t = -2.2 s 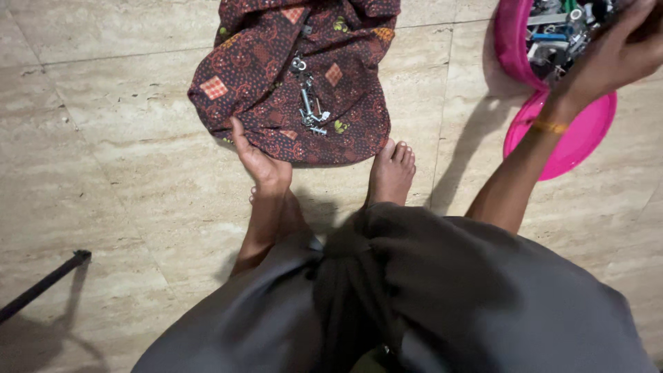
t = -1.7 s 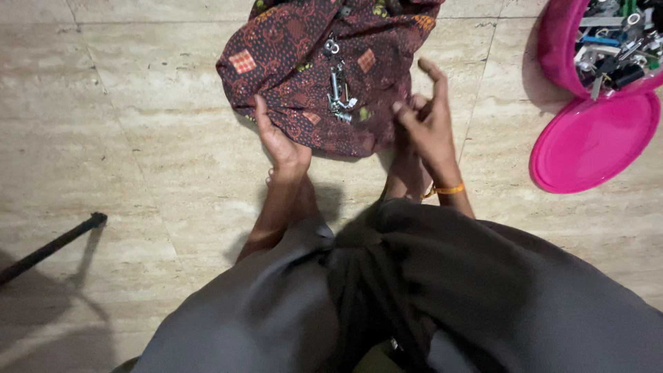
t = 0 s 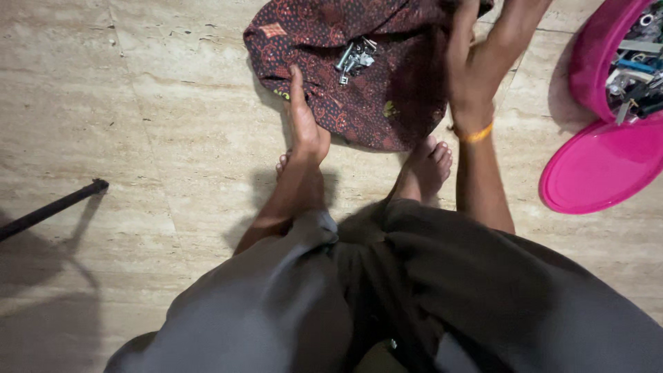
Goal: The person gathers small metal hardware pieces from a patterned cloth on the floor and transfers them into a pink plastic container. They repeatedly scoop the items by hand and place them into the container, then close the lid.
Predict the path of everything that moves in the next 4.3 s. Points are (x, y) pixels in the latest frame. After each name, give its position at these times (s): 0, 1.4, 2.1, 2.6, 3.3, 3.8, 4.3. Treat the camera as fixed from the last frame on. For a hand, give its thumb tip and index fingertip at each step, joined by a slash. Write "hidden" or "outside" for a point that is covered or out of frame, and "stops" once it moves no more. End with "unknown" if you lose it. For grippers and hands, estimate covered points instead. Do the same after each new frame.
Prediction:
maroon patterned cloth: (354, 67) (341, 61) (343, 40) (345, 50) (346, 58) stops
handful of metal nuts and bolts: (355, 58) (405, 71) hidden hidden hidden hidden hidden
left hand: (292, 73)/(310, 59) (251, 64)/(277, 39) (281, 74)/(286, 49) (276, 55)/(290, 36) (273, 67)/(296, 46) (282, 70)/(302, 51) (289, 73)/(307, 57)
right hand: (455, 17)/(465, 3) (421, 48)/(411, 35) outside (487, 48)/(459, 33) (382, 67)/(382, 55) (386, 77)/(393, 65) (376, 81)/(385, 72)

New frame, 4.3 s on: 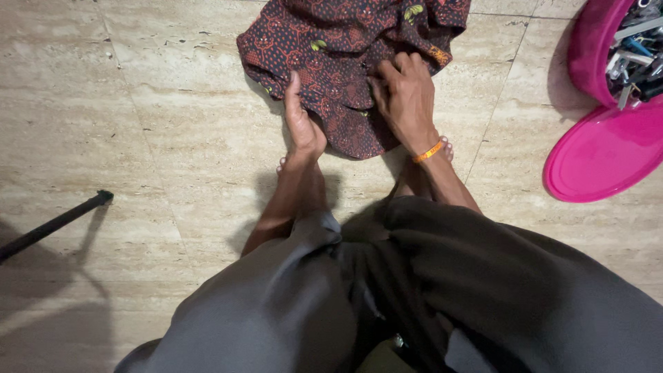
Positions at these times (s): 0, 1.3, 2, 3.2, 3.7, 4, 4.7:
maroon patterned cloth: (347, 65) (344, 68) (344, 68) (346, 72) (347, 69) (344, 71) (211, 68)
left hand: (290, 78)/(307, 62) (288, 77)/(306, 61) (285, 76)/(300, 58) (285, 77)/(302, 59) (286, 77)/(303, 59) (282, 77)/(301, 59) (67, 56)/(93, 22)
right hand: (375, 82)/(383, 73) (373, 67)/(373, 56) (400, 67)/(401, 66) outside (404, 75)/(416, 68) (638, 49)/(639, 35) (370, 121)/(372, 114)

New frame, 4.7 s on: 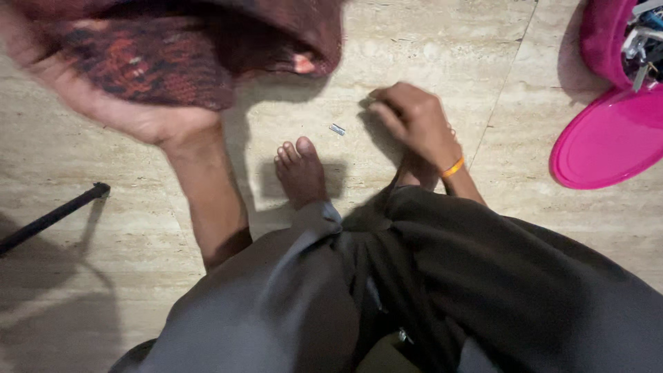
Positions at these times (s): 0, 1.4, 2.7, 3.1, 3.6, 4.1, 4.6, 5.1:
maroon patterned cloth: (192, 47) outside stops
pink plastic container: (627, 39) outside outside stops
round pink lid: (611, 138) (611, 138) (611, 138) (611, 138) (611, 138) (611, 138) (611, 138) (621, 90)
left hand: (36, 37)/outside (237, 63)/(219, 85) outside outside (408, 44)/outside outside (467, 5)/outside outside
right hand: (370, 105)/(373, 96) (561, 5)/(573, 3) outside (632, 2)/outside (431, 97)/(454, 66) outside (578, 18)/outside (551, 98)/(576, 84)

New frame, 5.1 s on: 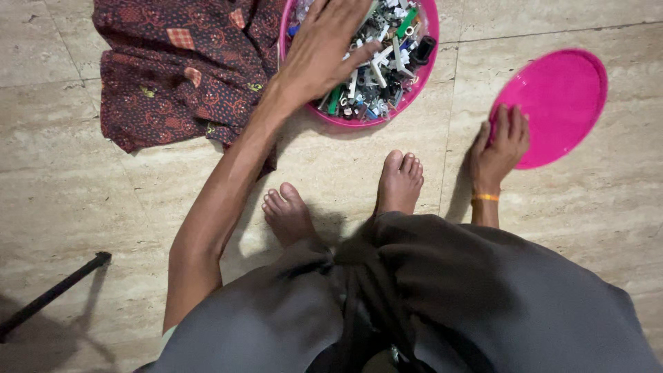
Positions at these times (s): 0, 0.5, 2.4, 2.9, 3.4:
round pink lid: (548, 108) (579, 33) (363, 52) (357, 49) (366, 49)
left hand: (378, 45)/outside (352, 69)/(354, 53) unknown
right hand: (487, 123)/(503, 109) (637, 97)/(620, 107) (433, 16)/outside outside/(435, 1) (419, 32)/(448, 6)

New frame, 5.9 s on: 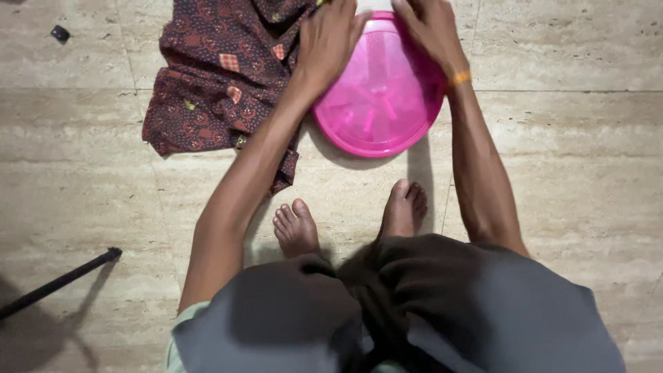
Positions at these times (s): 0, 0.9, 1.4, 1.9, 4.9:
left hand: (373, 8)/(355, 4) (336, 105)/(303, 82) (325, 100)/(308, 80) (329, 99)/(317, 80) unknown
right hand: outside/(394, 2) (397, 93)/(429, 43) (407, 5)/outside unknown

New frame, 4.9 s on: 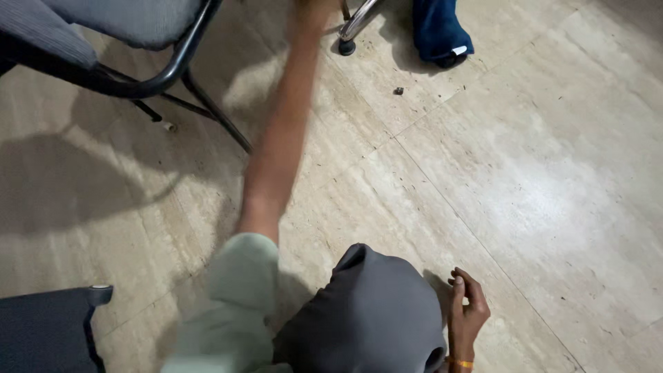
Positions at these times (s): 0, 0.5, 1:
right hand: (459, 280)/(458, 272) (456, 283)/(454, 273) (519, 364)/(532, 351)

